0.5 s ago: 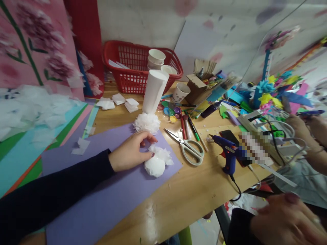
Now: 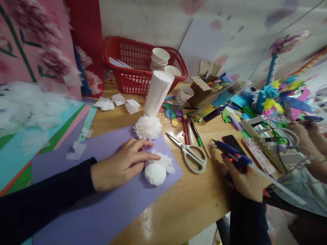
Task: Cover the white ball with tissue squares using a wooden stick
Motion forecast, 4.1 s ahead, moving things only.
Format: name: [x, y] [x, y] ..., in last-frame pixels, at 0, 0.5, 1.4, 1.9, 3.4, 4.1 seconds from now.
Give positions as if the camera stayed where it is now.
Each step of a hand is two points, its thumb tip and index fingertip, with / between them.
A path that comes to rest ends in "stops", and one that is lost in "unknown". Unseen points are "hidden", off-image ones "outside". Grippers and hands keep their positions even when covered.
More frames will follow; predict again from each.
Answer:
blue hot glue gun: [234, 156] [222, 159] [182, 170] [180, 170] [196, 181] [202, 185]
left hand: [142, 161]/[160, 161] [137, 155]/[145, 154] [134, 155]/[145, 155] [133, 156]/[145, 156] [136, 156]/[145, 156] [137, 155]/[145, 156]

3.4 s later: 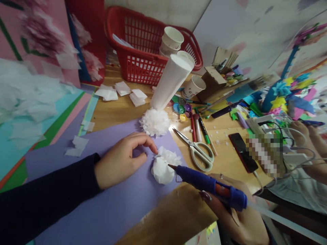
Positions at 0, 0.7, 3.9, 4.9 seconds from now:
blue hot glue gun: [214, 186] [218, 189] hidden [245, 158]
white tissue square: hidden hidden [80, 138] [163, 150]
left hand: [144, 154]/[154, 155] [145, 154]/[154, 155] [61, 129]/[72, 99] [164, 150]/[165, 133]
right hand: [202, 190]/[203, 194] [205, 192]/[211, 200] [232, 140]/[209, 147] [210, 135]/[190, 152]

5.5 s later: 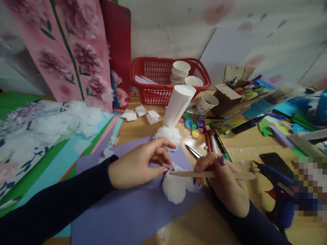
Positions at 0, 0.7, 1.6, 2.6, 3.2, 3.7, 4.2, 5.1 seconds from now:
wooden stick: [212, 175] [222, 171] [217, 171] [218, 173] [211, 172] [193, 156] [192, 154] [216, 166]
left hand: [167, 172]/[175, 151] [168, 160]/[171, 144] [169, 166]/[175, 147] [168, 167]/[176, 150] [167, 166]/[176, 150] [167, 165]/[176, 152] [165, 165]/[175, 153] [74, 121]/[75, 124]
right hand: [218, 156]/[197, 174] [222, 149]/[202, 173] [208, 152]/[198, 174] [209, 154]/[199, 175] [203, 153]/[192, 175] [188, 134]/[184, 161] [187, 132]/[185, 159] [228, 140]/[210, 170]

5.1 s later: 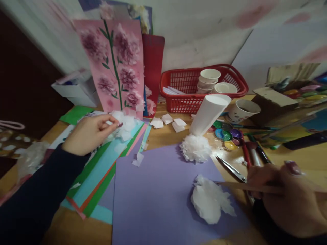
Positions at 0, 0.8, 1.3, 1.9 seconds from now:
wooden stick: [266, 189] [260, 189] [251, 189] [258, 188]
white tissue square: [120, 129] [189, 180] [201, 181] [205, 184]
left hand: [119, 128]/[119, 130] [185, 174]/[185, 156] [201, 179]/[202, 159] [198, 184]/[203, 159]
right hand: [284, 159]/[256, 193] [270, 171]/[238, 184] [256, 169]/[232, 189] [259, 163]/[239, 186]

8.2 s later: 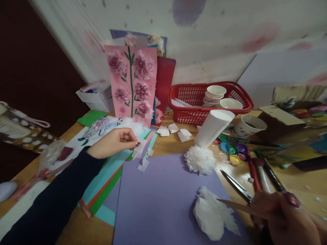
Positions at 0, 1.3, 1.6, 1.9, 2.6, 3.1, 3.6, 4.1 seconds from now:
wooden stick: hidden [252, 206] [260, 205] [269, 200] [256, 204] [261, 206] [261, 205] [266, 213]
white tissue square: [139, 149] [206, 190] [208, 193] [212, 195] [210, 198] [208, 194] [209, 198] [208, 197]
left hand: [140, 146]/[135, 144] [205, 190]/[207, 179] [209, 195]/[211, 183] [206, 194]/[209, 181] [206, 202]/[213, 189] [201, 187]/[204, 187] [203, 191]/[211, 195] [201, 190]/[210, 194]

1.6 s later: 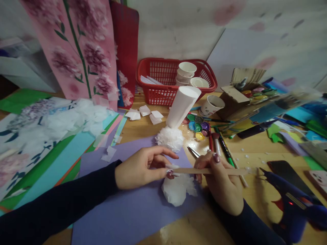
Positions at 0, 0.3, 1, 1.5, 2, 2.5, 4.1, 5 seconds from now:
wooden stick: [214, 171] [220, 166] [211, 171] [214, 172] [214, 170] [217, 176] [229, 172] [228, 174]
white tissue square: hidden hidden hidden hidden hidden hidden [112, 96] [143, 130]
left hand: [174, 171]/[177, 160] [172, 171]/[176, 159] [171, 178]/[178, 165] [168, 165]/[172, 165] [171, 168]/[178, 170] [170, 167]/[177, 170] [111, 99]/[114, 101] [140, 128]/[139, 126]
right hand: [213, 154]/[199, 171] [222, 148]/[210, 165] [210, 150]/[201, 172] [212, 151]/[199, 173] [208, 152]/[198, 171] [213, 158]/[198, 176] [226, 152]/[211, 169] unknown

